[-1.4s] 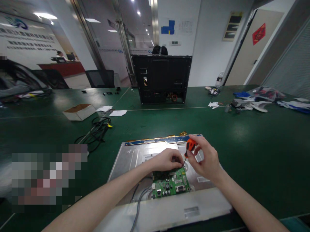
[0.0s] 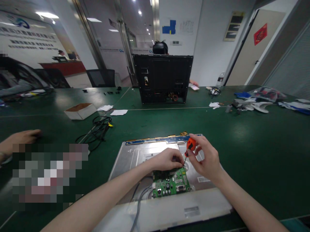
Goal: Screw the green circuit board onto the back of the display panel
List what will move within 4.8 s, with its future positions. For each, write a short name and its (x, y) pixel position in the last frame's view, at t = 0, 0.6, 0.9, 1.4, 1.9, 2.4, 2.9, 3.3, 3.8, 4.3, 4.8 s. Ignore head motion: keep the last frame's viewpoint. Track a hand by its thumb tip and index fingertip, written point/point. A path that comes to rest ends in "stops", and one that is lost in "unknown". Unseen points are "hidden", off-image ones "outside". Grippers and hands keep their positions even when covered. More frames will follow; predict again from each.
right hand: (190, 150)/(189, 136) (190, 149)/(188, 136) (188, 150)/(190, 138) (188, 149)/(188, 136) (188, 150)/(190, 139) (190, 149)/(190, 139) (179, 144)/(188, 147) (181, 149)/(189, 151) (184, 152)/(182, 147) (187, 149)/(183, 147) (184, 148)/(186, 147)

